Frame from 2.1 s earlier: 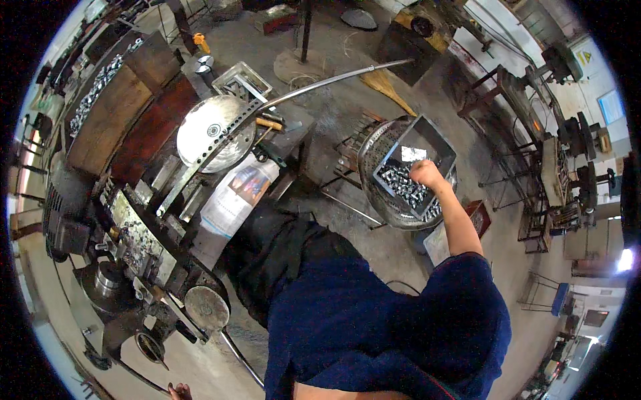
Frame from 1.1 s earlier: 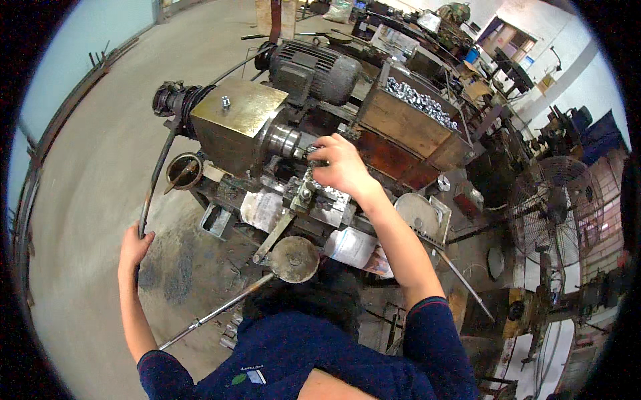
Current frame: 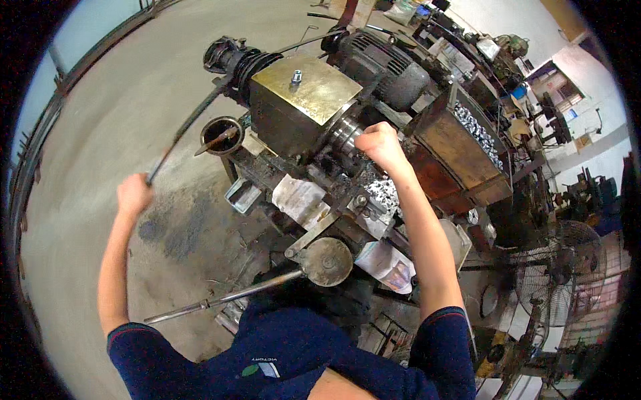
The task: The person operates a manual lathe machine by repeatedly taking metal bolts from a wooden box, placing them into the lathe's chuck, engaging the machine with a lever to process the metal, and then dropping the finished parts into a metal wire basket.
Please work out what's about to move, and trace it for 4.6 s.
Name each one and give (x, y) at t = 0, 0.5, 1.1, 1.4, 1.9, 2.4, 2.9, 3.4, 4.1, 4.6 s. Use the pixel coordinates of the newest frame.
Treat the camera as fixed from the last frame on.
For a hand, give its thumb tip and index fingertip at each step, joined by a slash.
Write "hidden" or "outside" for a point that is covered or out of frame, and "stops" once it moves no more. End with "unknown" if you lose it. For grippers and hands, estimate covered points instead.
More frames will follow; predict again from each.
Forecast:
long curved clamping lever: (160, 165) (148, 152) (148, 152) (148, 152) (148, 152) (148, 152) (148, 152) (148, 152) (170, 159) (179, 146)
steel feed lever: (464, 312) (464, 312) (462, 312) (441, 323) (415, 325) (451, 319) (464, 313) (465, 319) stops
lathe tool carriage: (379, 198) (379, 198) (379, 198) (371, 182) (368, 180) (354, 179) (353, 178) (378, 190) stops
short silver bolt: hidden (372, 153) (372, 153) (372, 153) (372, 153) (372, 153) (372, 153) (372, 153) (388, 153) hidden
left hand: (147, 183)/(143, 179) (174, 153)/(172, 142) (217, 192)/(217, 180) (198, 217)/(196, 211) (207, 212)/(206, 205) (229, 190)/(223, 179) (230, 197)/(223, 187) (196, 145)/(197, 136) (175, 175)/(169, 170) (181, 163)/(180, 161)
right hand: (360, 141)/(367, 144) (407, 175)/(407, 162) (458, 317)/(467, 310) (436, 337)/(442, 337) (398, 351)/(405, 350) (451, 327)/(456, 329) (455, 315)/(469, 311) (400, 205)/(406, 184) (389, 165)/(394, 161) (454, 200)/(461, 182)

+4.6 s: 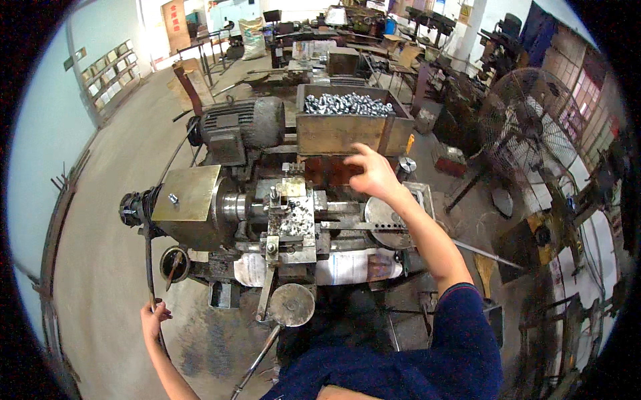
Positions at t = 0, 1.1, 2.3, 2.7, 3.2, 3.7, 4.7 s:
long curved clamping lever: (151, 292) (148, 288) (148, 288) (156, 309) (160, 319) (157, 315) (134, 308)
short silver bolt: hidden hidden (487, 313) (395, 232) hidden hidden (257, 206)
left hand: (162, 303)/(161, 301) (147, 292)/(145, 288) (151, 303)/(153, 305) (164, 308)/(159, 306) (171, 331)/(160, 329) (162, 331)/(156, 331) (207, 296)/(207, 290)
right hand: (357, 178)/(352, 159) (461, 323)/(464, 323) (490, 313)/(487, 313) (409, 253)/(396, 240) (261, 217)/(263, 210) (246, 205)/(252, 202) (437, 229)/(436, 220)

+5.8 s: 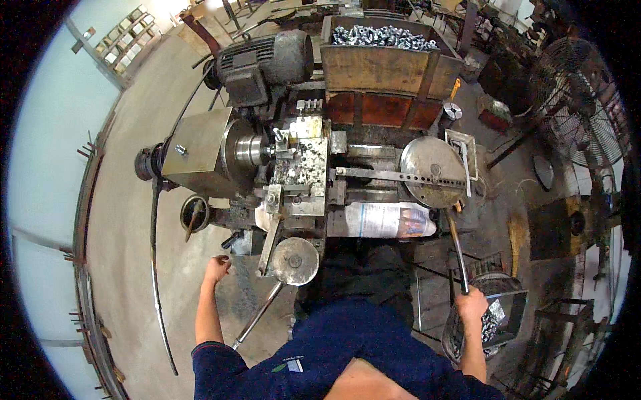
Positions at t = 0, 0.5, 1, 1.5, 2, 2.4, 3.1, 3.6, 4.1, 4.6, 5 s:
long curved clamping lever: (153, 258) (153, 258) (153, 258) (153, 258) (164, 262) (156, 251) (188, 242) (188, 242) (188, 242) (188, 242) (152, 260)
steel feed lever: (461, 260) (512, 214) (513, 217) (512, 223) stops
left hand: (230, 263)/(228, 259) (230, 241)/(220, 240) (240, 246)/(231, 243) (168, 233)/(167, 229) (179, 271)/(172, 276) (178, 255)/(179, 252) (174, 249)/(174, 248) (171, 250)/(170, 246) (168, 246)/(173, 243) (169, 247)/(173, 248) (173, 251)/(177, 251)
right hand: (463, 296)/(469, 293) (519, 219)/(523, 218) (508, 224)/(521, 212) (339, 178)/(326, 150) (266, 170)/(266, 163) (354, 100)/(359, 87) (528, 295)/(528, 294) (492, 318)/(497, 320) (488, 316)/(493, 318) (498, 309)/(499, 312) (520, 270)/(513, 260)

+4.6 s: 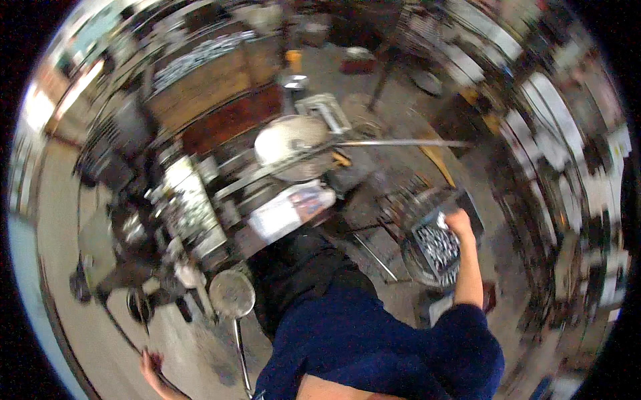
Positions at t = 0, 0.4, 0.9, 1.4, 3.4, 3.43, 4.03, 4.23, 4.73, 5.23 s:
long curved clamping lever: (135, 345) (127, 361) (139, 375) (145, 370) stops
steel feed lever: (406, 143) (406, 143) (406, 143) (406, 143) (386, 199) (385, 201) (411, 159) (408, 132) (415, 142) (415, 142)
lathe tool carriage: (190, 205) (190, 205) (190, 205) (190, 205) (197, 203) (196, 204) (203, 201) (203, 201) (195, 202) (195, 202)
short silver bolt: hidden (424, 165) (170, 195) (172, 196) (169, 206) (169, 206) (169, 206) (169, 206) (169, 206) hidden
left hand: (142, 343)/(145, 342) (147, 345)/(150, 342) (170, 362)/(156, 362) (171, 364)/(163, 366) (198, 340)/(194, 337) (196, 339)/(192, 335) (190, 302)/(182, 304) (194, 300)/(193, 309) (197, 318)/(190, 316) (125, 364)/(120, 363)
right hand: (449, 220)/(453, 222) (438, 179)/(426, 175) (174, 220)/(169, 211) (168, 220)/(163, 214) (408, 231)/(413, 222) (406, 234)/(411, 225) (425, 166)/(431, 161) (416, 132)/(420, 128) (389, 166)/(383, 150) (170, 224)/(164, 215)

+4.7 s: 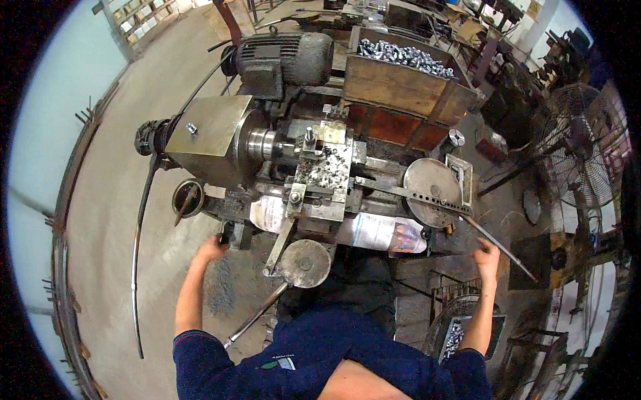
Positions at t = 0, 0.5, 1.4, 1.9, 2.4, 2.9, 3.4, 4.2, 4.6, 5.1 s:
long curved clamping lever: (136, 243) (136, 243) (160, 224) (222, 238) (222, 238) (222, 238) (222, 238) (153, 250) (152, 252) (153, 259)
short silver bolt: hidden hidden hidden hidden hidden hidden hidden (507, 309) (407, 190) (293, 138)
left hand: (227, 246)/(222, 238) (131, 226)/(127, 221) (175, 238)/(174, 235) (171, 225)/(171, 225) (179, 216)/(178, 217) (170, 218)/(169, 220) (154, 226)/(154, 228) (171, 236)/(173, 236) (174, 237)/(172, 236) (177, 268)/(166, 263)
right hand: (476, 255)/(479, 240) (298, 165)/(297, 154) (439, 88)/(444, 72) (509, 272)/(515, 264) (467, 338)/(471, 337) (469, 330)/(472, 333) (469, 321)/(472, 325) (511, 314)/(507, 309) (415, 207)/(408, 199) (298, 161)/(301, 150)

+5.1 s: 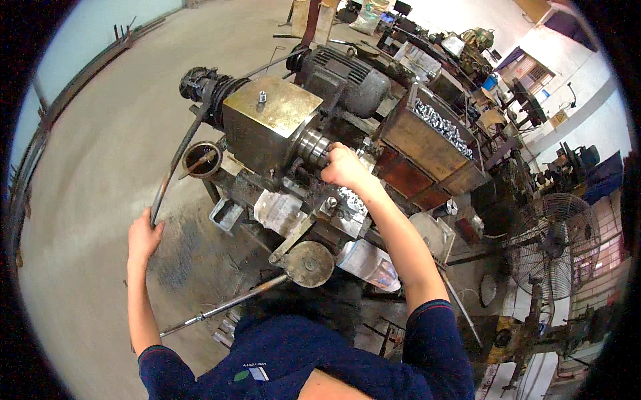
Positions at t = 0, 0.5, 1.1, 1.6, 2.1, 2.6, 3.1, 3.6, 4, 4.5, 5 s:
long curved clamping lever: (157, 203) (129, 188) (140, 182) (140, 182) (140, 182) (140, 182) (140, 182) (140, 182) (140, 182) (162, 188) (166, 173)
steel feed lever: (461, 308) (461, 308) (461, 308) (458, 306) (418, 319) (416, 319) (460, 302) (472, 304) stops
small black switch handle: hidden hidden (210, 213) (216, 208) (216, 208) (216, 208) (218, 205) (222, 210) hidden hidden hidden
lathe tool carriage: (348, 205) (348, 205) (348, 205) (339, 189) (337, 187) (342, 187) (353, 190) (390, 199) stops
left hand: (161, 224)/(151, 214) (121, 201)/(120, 199) (211, 221)/(206, 209) (210, 245)/(209, 241) (212, 262)/(212, 257) (216, 260)/(216, 255) (219, 210)/(213, 200) (221, 217)/(214, 209) (143, 152)/(140, 146) (164, 208)/(152, 207) (170, 185)/(168, 185)
right hand: (327, 172)/(332, 164) (322, 164)/(324, 158) (421, 233)/(419, 223) (452, 314)/(462, 306) (408, 342)/(417, 341) (407, 339)/(411, 340) (444, 299)/(459, 291) (445, 277)/(452, 264) (335, 175)/(336, 163) (329, 171)/(332, 164) (424, 180)/(431, 158)

